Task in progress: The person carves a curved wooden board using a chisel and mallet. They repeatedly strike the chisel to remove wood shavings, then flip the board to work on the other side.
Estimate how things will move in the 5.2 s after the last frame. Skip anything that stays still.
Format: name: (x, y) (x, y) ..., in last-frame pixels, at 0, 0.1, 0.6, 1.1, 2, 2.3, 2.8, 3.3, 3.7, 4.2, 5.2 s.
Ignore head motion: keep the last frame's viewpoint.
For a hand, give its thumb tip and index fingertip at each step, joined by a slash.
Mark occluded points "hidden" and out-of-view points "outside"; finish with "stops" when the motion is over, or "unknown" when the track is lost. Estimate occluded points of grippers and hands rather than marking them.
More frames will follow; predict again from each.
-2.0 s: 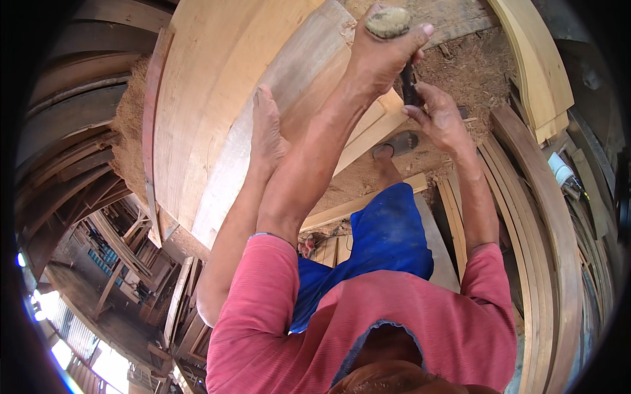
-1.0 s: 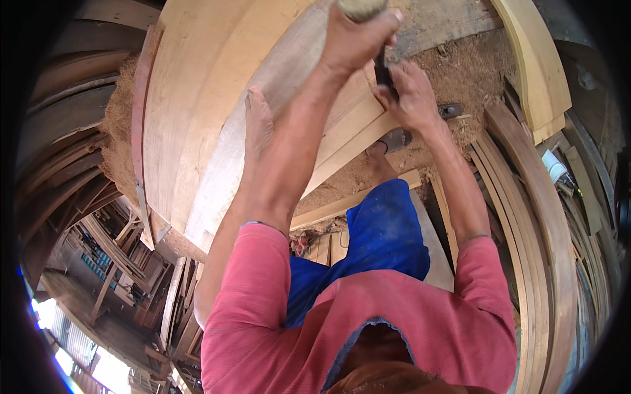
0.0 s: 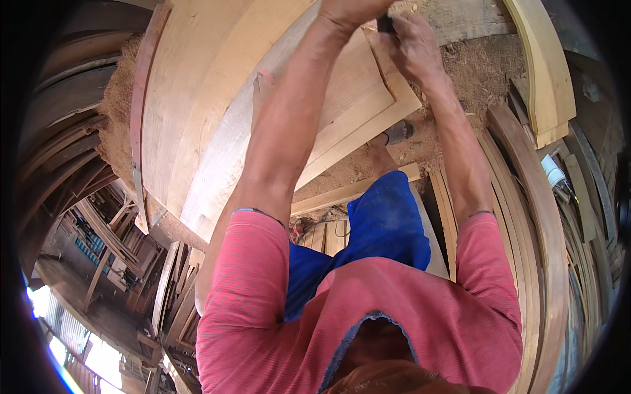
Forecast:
wood-handled chisel: (383, 14) (395, 33) (398, 44) (403, 38) (289, 57) (264, 47) (257, 56) (260, 59) (261, 49) (281, 63) (259, 6)
curved wooden board: (242, 87) (242, 87) (242, 87) (242, 87) (242, 87) (242, 87) (242, 87) (242, 87) (242, 87) (242, 126) (251, 115)
left hand: outside (423, 7)/outside (420, 8)/outside (428, 63)/(455, 33) (322, 62)/(341, 29) (304, 46)/(299, 2) (289, 53)/(295, 17) (291, 56)/(296, 19) (303, 50)/(297, 7) (319, 60)/(320, 25) (287, 13)/outside
right hand: (375, 42)/(387, 30) (391, 71)/(400, 59) (392, 76)/(404, 71) (419, 74)/(420, 68) (401, 124)/(404, 131) (422, 122)/(422, 115) outside outside (402, 72)/(405, 71) (388, 118)/(379, 121) (377, 110)/(367, 107)

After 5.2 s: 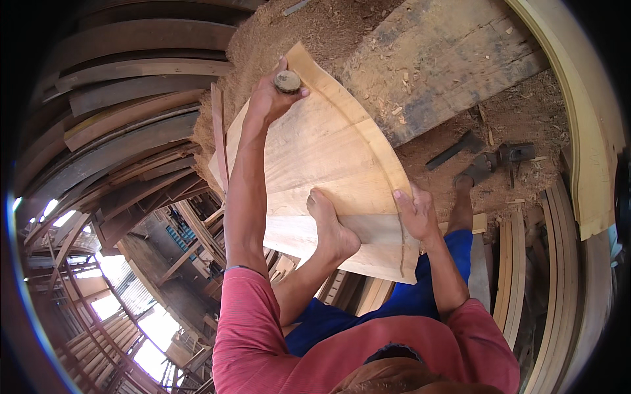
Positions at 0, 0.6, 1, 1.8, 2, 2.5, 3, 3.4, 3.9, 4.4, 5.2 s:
wood-handled chisel: (284, 89) (297, 99) (296, 109) (380, 143) (367, 139) (333, 156) (315, 129) (313, 137) (307, 141) (313, 133) (330, 123)
dark mallet: (458, 148) (458, 148) (458, 148) (458, 148) (458, 148) (458, 148) (458, 148) (461, 160) (465, 176) (468, 194) (404, 11)
left hand: (310, 92)/(286, 59) (325, 108)/(302, 65) (329, 108)/(314, 68) (311, 80)/(282, 59) (316, 71)/(293, 53) (353, 173)/(382, 145) (327, 138)/(307, 89) (309, 146)/(300, 91) (312, 145)/(296, 95) (326, 133)/(305, 93) (336, 114)/(319, 89)
right hand: (398, 190)/(395, 183) (403, 215)/(400, 207) (434, 190)/(443, 171) (375, 161)/(390, 128) (364, 152)/(376, 123) (354, 171)/(361, 153) (476, 164)/(473, 161) (457, 165)/(458, 159) (461, 157)/(464, 152) (466, 198)/(475, 186) (439, 36)/(450, 8)

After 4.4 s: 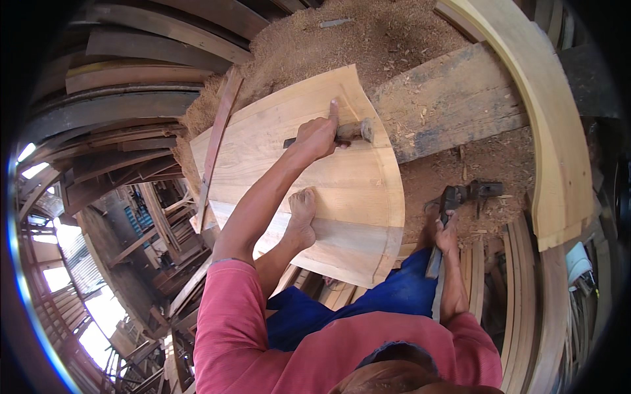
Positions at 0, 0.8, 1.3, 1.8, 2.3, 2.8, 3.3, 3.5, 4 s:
wood-handled chisel: (327, 137) (344, 132) (351, 146) (349, 140) (347, 132) (245, 67) (305, 59) (304, 53) (311, 43)
dark mallet: (445, 215) (454, 66) (461, 79) (455, 73) (456, 71) (460, 70) (428, 35) outside outside
left hand: (339, 140)/(330, 100) (352, 126)/(342, 100) (356, 137)/(351, 109) (355, 126)/(348, 108) (355, 113)/(354, 119) (243, 68)/(255, 65) (298, 37)/(304, 36) (297, 24)/(301, 26) (305, 18)/(308, 20)
right hand: (439, 220)/(448, 211) (457, 87)/(473, 69) (458, 95)/(479, 81) (452, 91)/(475, 78) (453, 90)/(475, 75) (457, 89)/(476, 76) (413, 42)/(433, 47) outside outside

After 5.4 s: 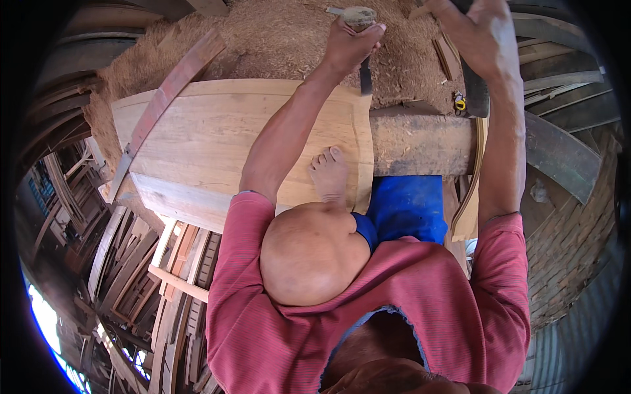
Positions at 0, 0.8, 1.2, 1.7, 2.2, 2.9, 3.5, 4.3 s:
wood-handled chisel: (363, 54) (364, 60) (365, 62) (369, 63) (369, 64) (362, 61) (351, 61) (354, 69)
dark mallet: (473, 49) (404, 10) (416, 11) (448, 6) (426, 4) (482, 49) (470, 34) (392, 22)
left hand: (385, 28)/(380, 28) (391, 42)/(387, 39) (393, 44)/(388, 39) (393, 46)/(388, 42) (391, 44)/(385, 45) (383, 35)/(378, 37) (370, 36)/(364, 36) (382, 48)/(376, 45)
right hand: outside (413, 27)/(435, 21) (419, 24)/(432, 10) (424, 5)/outside (418, 20)/(427, 5) (453, 12)/(461, 5) outside (407, 39)/(421, 22)

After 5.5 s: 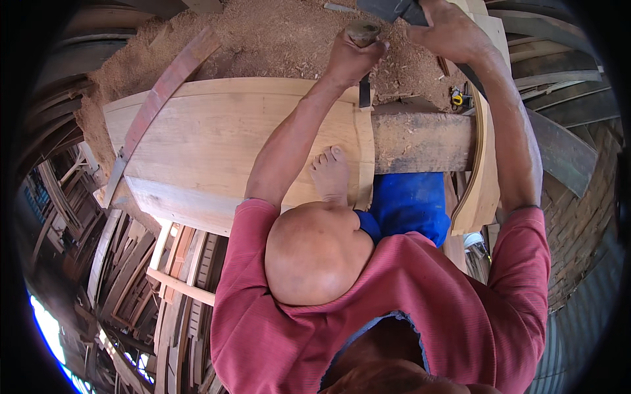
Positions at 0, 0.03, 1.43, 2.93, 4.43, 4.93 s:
wood-handled chisel: (364, 69) (368, 67) (376, 70) (357, 63) (362, 79) (366, 100)
dark mallet: (411, 14) (424, 10) (478, 64) (480, 52) (390, 25) (392, 39)
left hand: (384, 44)/(378, 48) (386, 42)/(380, 47) (397, 52)/(391, 51) (376, 38)/(370, 41) (383, 56)/(376, 58) (384, 75)/(378, 78)
right hand: (413, 29)/(421, 13) (415, 23)/(428, 9) (421, 22)/(442, 14) (433, 11)/outside (403, 36)/(409, 20) (402, 53)/(407, 34)

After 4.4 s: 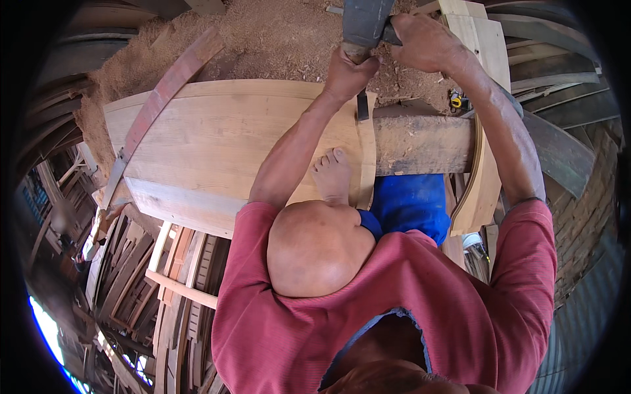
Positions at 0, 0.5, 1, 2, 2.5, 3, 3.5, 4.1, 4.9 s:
wood-handled chisel: (360, 82) (365, 102) (364, 82) (361, 61) (360, 66) (351, 68) (358, 73) (358, 68) (360, 74)
dark mallet: (386, 28) (389, 42) (394, 19) (481, 67) (489, 63) (486, 55) (400, 30) (436, 16) (408, 19)
left hand: (380, 58)/(373, 60) (382, 77)/(375, 80) (383, 64)/(376, 63) (381, 41)/(375, 42) (380, 47)/(375, 45) (368, 40)/(361, 40) (382, 52)/(376, 54) (380, 47)/(374, 46) (380, 54)/(375, 55)
right hand: (400, 39)/(405, 22) (399, 55)/(404, 37) (412, 40)/(415, 19) (438, 13)/outside (454, 16)/outside (452, 14)/outside (414, 48)/(425, 33) (422, 25)/(443, 8) (413, 34)/(421, 21)

